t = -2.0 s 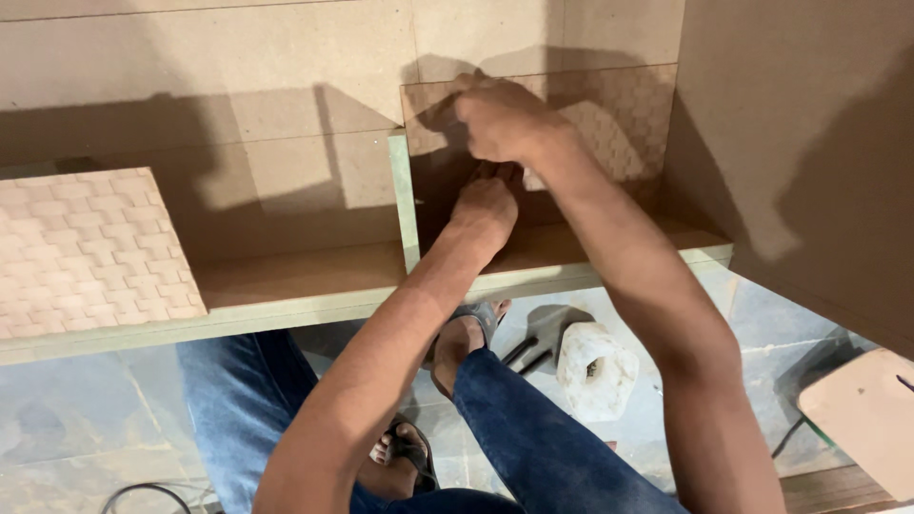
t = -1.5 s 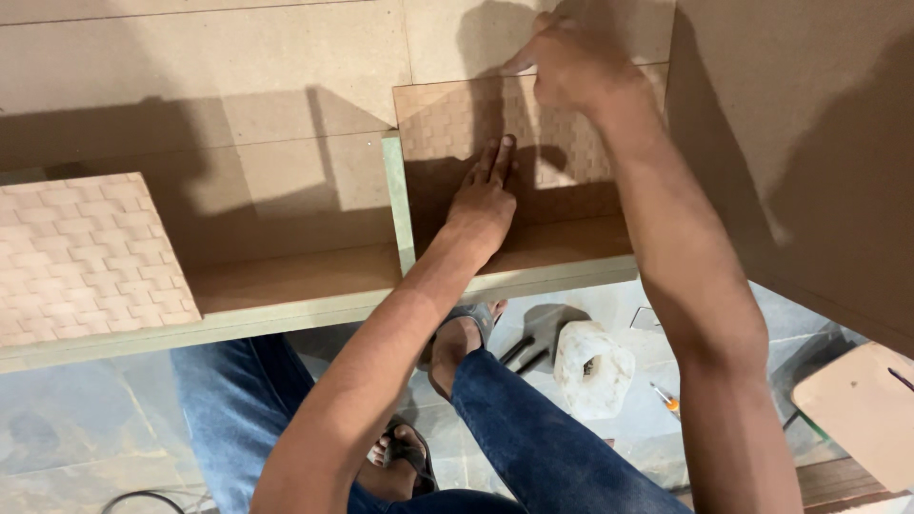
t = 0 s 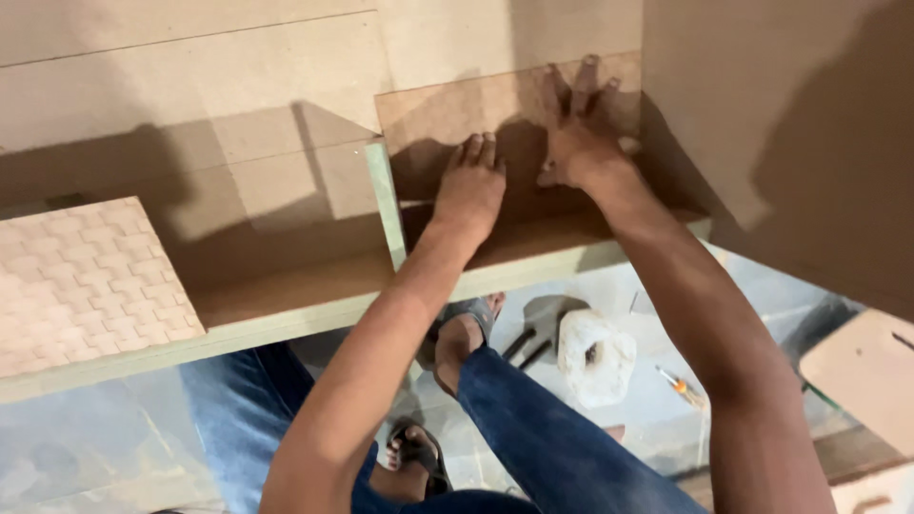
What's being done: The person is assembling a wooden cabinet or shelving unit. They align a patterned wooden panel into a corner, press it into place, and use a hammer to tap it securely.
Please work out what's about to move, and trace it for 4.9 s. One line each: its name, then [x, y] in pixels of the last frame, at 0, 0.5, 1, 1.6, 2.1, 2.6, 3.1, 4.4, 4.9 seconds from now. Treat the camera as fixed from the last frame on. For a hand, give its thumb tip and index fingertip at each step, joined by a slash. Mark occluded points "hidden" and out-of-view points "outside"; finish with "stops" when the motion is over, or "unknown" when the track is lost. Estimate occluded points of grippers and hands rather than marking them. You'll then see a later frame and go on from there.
small weave-patterned wooden panel: [514, 146] [511, 144] [508, 131] [511, 136] [513, 141] [511, 137] [510, 140] [519, 117] [519, 117]
left hand: [488, 182]/[493, 152] [450, 187]/[456, 122] [451, 186]/[461, 120] [454, 188]/[467, 127] [458, 189]/[470, 128] [461, 183]/[474, 132] [454, 162]/[465, 88] [328, 214]/[331, 189] [338, 217]/[336, 212]
right hand: [539, 187]/[551, 66] [536, 182]/[548, 68] [533, 179]/[570, 63] [499, 141]/[466, 72] [498, 127]/[485, 60] [536, 133]/[531, 54] [534, 139]/[526, 67] [494, 181]/[507, 123] [473, 207]/[475, 179]

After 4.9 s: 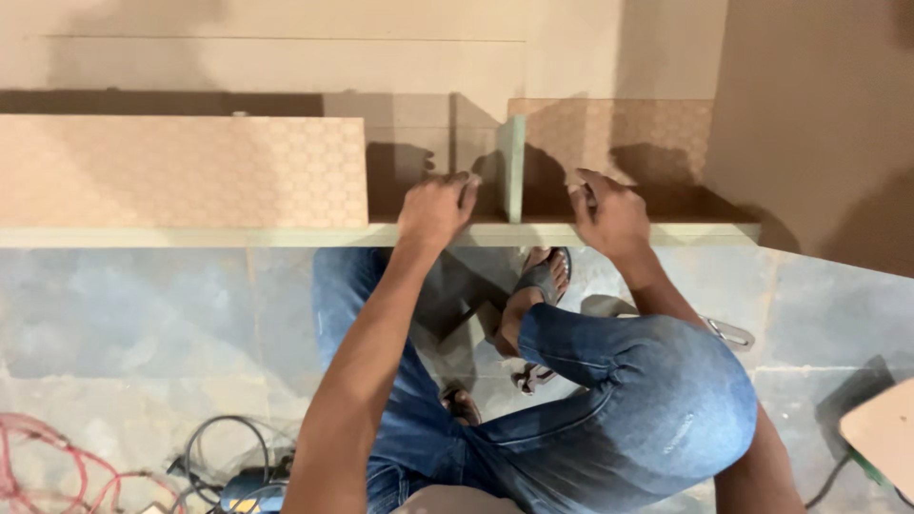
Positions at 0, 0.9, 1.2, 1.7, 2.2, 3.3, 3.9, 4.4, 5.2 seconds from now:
left hand: [473, 183]/[467, 183] [470, 187]/[464, 181] [472, 186]/[465, 183] [472, 191]/[459, 193] [476, 192]/[462, 205] [469, 193]/[461, 187] [468, 187]/[454, 192] stops

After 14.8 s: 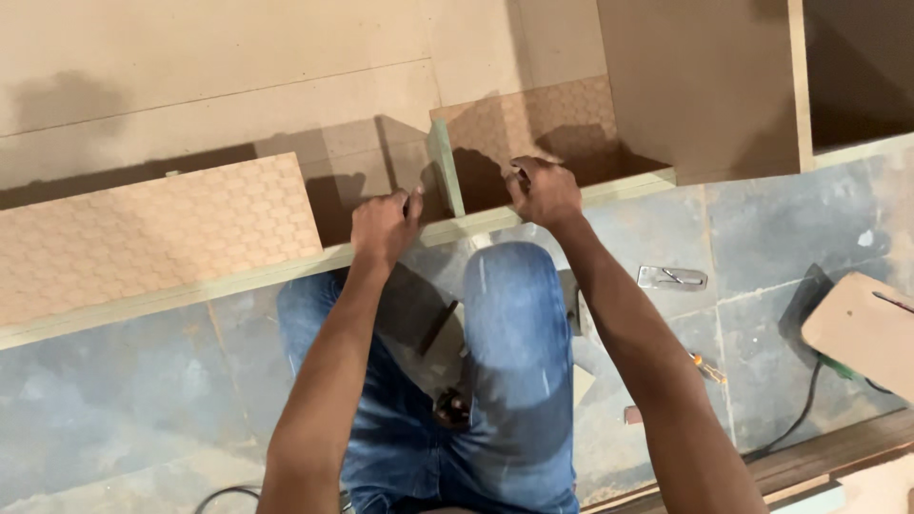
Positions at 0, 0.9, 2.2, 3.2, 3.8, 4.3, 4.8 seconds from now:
left hand: [418, 193]/[405, 208] [411, 203]/[405, 205] [406, 209]/[403, 205] [405, 212]/[401, 204] [405, 210]/[402, 204] [405, 210]/[401, 205] [398, 193]/[390, 206]

